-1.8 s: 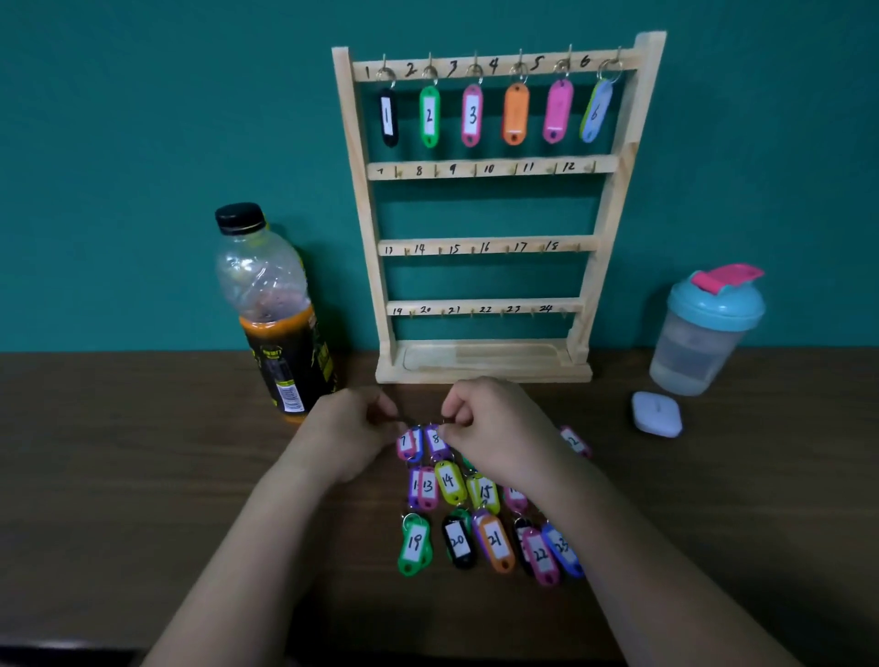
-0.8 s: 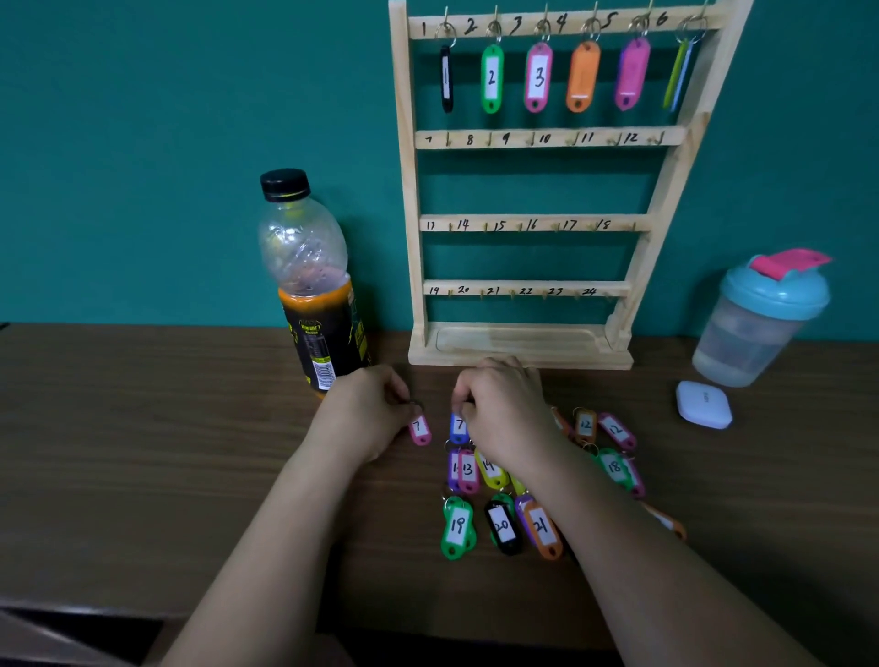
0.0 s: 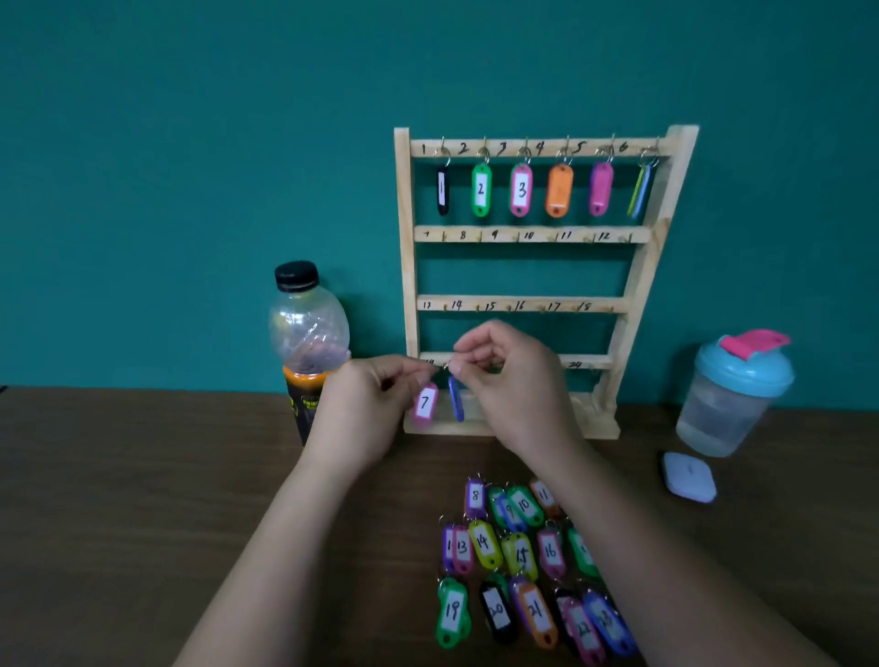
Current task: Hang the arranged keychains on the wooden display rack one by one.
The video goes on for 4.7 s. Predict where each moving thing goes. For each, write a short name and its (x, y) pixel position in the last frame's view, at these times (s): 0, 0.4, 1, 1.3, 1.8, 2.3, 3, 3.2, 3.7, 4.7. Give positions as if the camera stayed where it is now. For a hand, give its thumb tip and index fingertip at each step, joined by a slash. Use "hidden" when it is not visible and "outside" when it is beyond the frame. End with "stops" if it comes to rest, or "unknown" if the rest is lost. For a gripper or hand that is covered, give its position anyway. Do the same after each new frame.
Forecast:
pink key tag numbered 7: (426, 403) (422, 322) (433, 262) (443, 253) (441, 269) (447, 290) stops
blue key tag numbered 7: (456, 399) (446, 266) (448, 267) (449, 268) (450, 269) hidden hidden hidden hidden hidden
purple key tag numbered 8: (475, 496) (475, 496) (475, 496) (475, 496) (475, 496) (475, 496) (475, 496) (478, 498) (479, 502) (507, 516)
left hand: (421, 376)/(431, 374) (419, 291)/(424, 297) (423, 231)/(433, 237) (433, 225)/(442, 231) (432, 227)/(437, 235) (441, 310)/(444, 309) (481, 483)/(469, 472) (479, 477)/(469, 468) (470, 482)/(470, 483) (500, 475)/(499, 466)
right hand: (456, 364)/(458, 353) (454, 227)/(453, 220) (463, 225)/(451, 216) (474, 225)/(463, 216) (493, 287)/(491, 281) (500, 403)/(492, 401) (519, 438)/(502, 437) (513, 447)/(500, 446) (521, 459)/(503, 457) (538, 436)/(529, 441)

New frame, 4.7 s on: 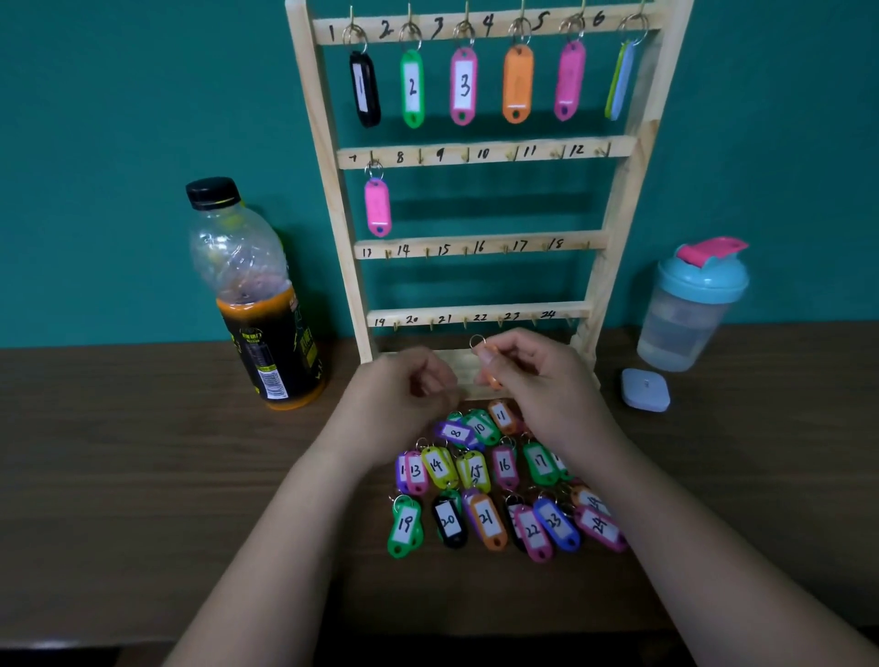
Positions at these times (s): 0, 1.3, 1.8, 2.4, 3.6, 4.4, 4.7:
purple key tag numbered 8: (456, 433) (432, 346) (415, 330) (400, 309) (426, 297) (421, 190) (392, 170)
orange key tag numbered 8: (493, 377) hidden hidden (417, 206) stops
left hand: (452, 397)/(450, 387) (417, 338)/(443, 333) (405, 329)/(406, 323) (390, 310)/(387, 305) (427, 316)/(413, 307) (404, 330)/(402, 320) (413, 342)/(409, 331)
right hand: (487, 354)/(479, 360) (465, 250)/(458, 266) (436, 173)/(424, 186) (420, 202)/(434, 223) (441, 275)/(432, 284) (441, 158)/(427, 186) (437, 179)/(426, 210)

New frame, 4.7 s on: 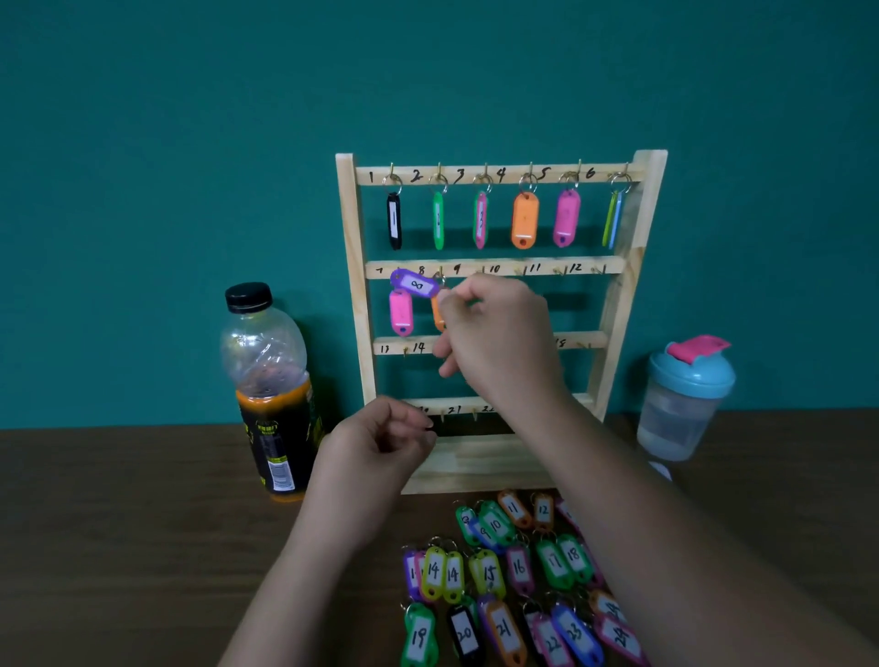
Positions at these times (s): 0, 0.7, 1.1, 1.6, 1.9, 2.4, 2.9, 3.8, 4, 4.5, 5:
purple key tag numbered 8: (415, 283) (445, 310) stops
green key tag numbered 9: (467, 523) (467, 523) (467, 523) (467, 523) (465, 534) (468, 515) (460, 501) (479, 496) (479, 484) (479, 455) (481, 293)
blue key tag numbered 9: (482, 532) (482, 532) (482, 532) (482, 532) (482, 526) (476, 536) (476, 536) (477, 484) (470, 485) (458, 450) (427, 419)
left hand: (428, 438)/(426, 429) (463, 509)/(462, 497) (459, 502)/(459, 504) (459, 506)/(461, 506) (452, 508)/(456, 509) (442, 498)/(445, 507) (442, 510)/(444, 519) (449, 451)/(453, 454) (450, 448)/(456, 449) (463, 424)/(455, 416) (428, 399)/(428, 401)
right hand: (456, 293)/(445, 318) (495, 520)/(492, 504) (494, 516)/(491, 509) (494, 514)/(499, 511) (497, 512)/(505, 516) (482, 497)/(483, 494) (479, 503)/(475, 495) (466, 458)/(461, 468) (470, 454)/(470, 467) (473, 417)/(471, 433) (504, 267)/(494, 292)

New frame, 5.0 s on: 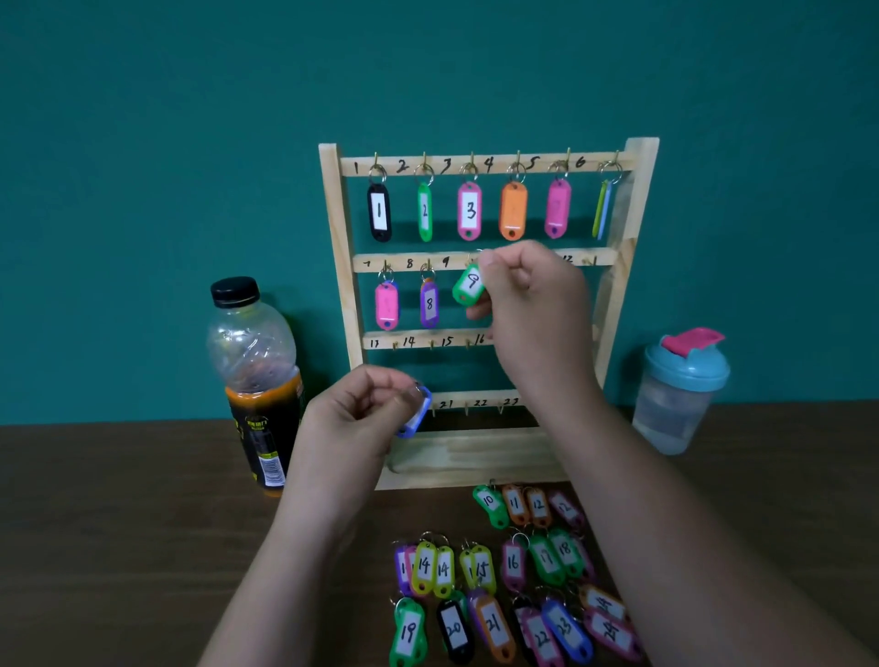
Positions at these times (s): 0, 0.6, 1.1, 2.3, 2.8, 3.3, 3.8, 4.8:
blue key tag numbered 9: (415, 413) (415, 415) (417, 413) (484, 321) (469, 289) (473, 302) stops
left hand: (416, 393)/(416, 395) (413, 397)/(418, 397) (414, 394)/(416, 393) (475, 282)/(467, 291) (469, 244)/(464, 251) (454, 294)/(456, 281) (490, 460)/(479, 456) (471, 504)/(469, 508)
right hand: (492, 258)/(482, 284) (492, 255)/(485, 285) (448, 329)/(457, 361) (512, 349)/(501, 363) (512, 364)/(501, 370) (530, 371)/(516, 376) (508, 470)/(508, 459) (485, 496)/(487, 480)

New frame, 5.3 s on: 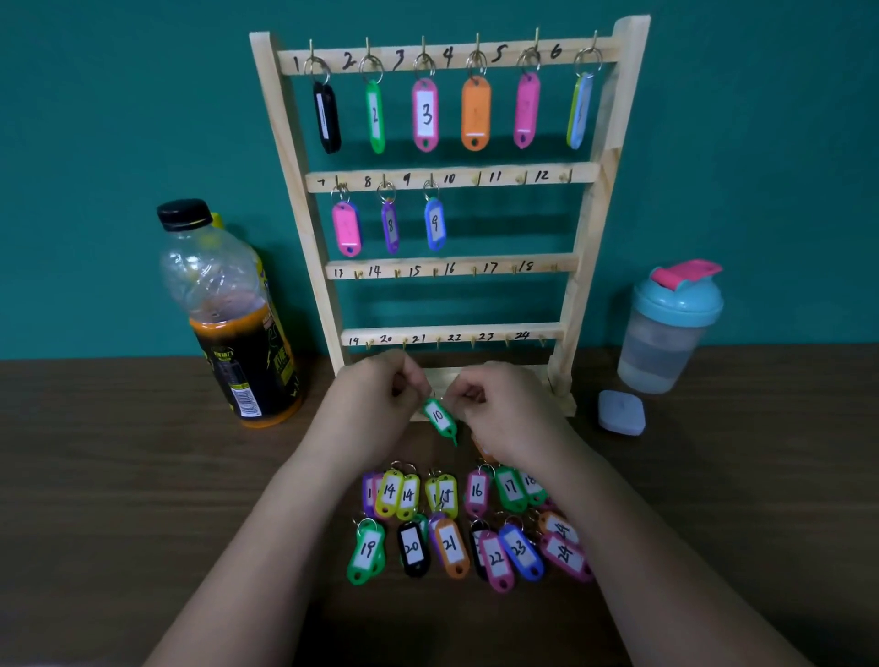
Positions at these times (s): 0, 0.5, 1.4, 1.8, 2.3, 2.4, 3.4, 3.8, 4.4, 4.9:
green key tag numbered 10: (439, 417) (470, 295) (457, 269) (473, 228) stops
green key tag numbered 10: (452, 432) (476, 266) (473, 219) hidden hidden hidden hidden hidden hidden hidden
left hand: (412, 388)/(424, 394) (449, 264)/(449, 269) (450, 223)/(455, 225) (471, 177)/(471, 182) (464, 158)/(473, 169) (458, 161)/(472, 172) (474, 368)/(475, 372) (480, 421)/(471, 416) (476, 418)/(479, 413) (462, 438)/(453, 428)
right hand: (448, 397)/(444, 404) (490, 241)/(482, 255) (497, 180)/(482, 191) (525, 207)/(521, 198) (530, 213)/(524, 205) (530, 214)/(524, 205) (501, 379)/(502, 375) (497, 413)/(501, 411) (496, 411)/(504, 411) (488, 420)/(495, 421)

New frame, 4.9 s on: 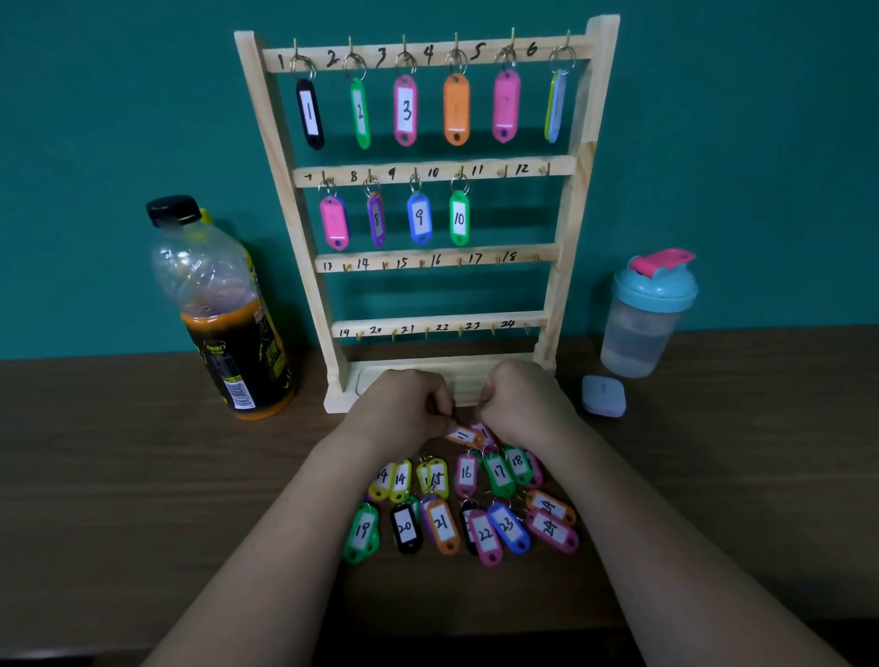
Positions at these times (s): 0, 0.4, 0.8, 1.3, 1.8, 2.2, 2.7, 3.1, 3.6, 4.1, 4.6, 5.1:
orange key tag numbered 11: (463, 436) (459, 419) (446, 375) (450, 354) (460, 326) (463, 324) (458, 324) (459, 328) (516, 213) (499, 217) stops
pink key tag numbered 11: (485, 437) (485, 437) (482, 437) (460, 389) (492, 220) (503, 194) (500, 193) (496, 204) (496, 204) (496, 204) (496, 204) hidden
left hand: (451, 424)/(443, 415) (440, 399)/(432, 398) (434, 358)/(426, 358) (438, 325)/(428, 331) (445, 299)/(434, 303) (447, 298)/(438, 302) (446, 293)/(439, 297) (449, 300)/(442, 301) (455, 321)/(448, 320) (451, 332)/(448, 332) (473, 378)/(473, 374) (507, 412)/(501, 396)
right hand: (477, 406)/(483, 407) (491, 398)/(489, 402) (471, 416)/(483, 411) (465, 369)/(465, 371) (513, 185)/(512, 201) (520, 152)/(518, 169) (515, 195)/(512, 210) (466, 297)/(464, 303) (533, 164)/(526, 188) (528, 174)/(515, 197) (509, 293)/(522, 299) (516, 417)/(520, 410)

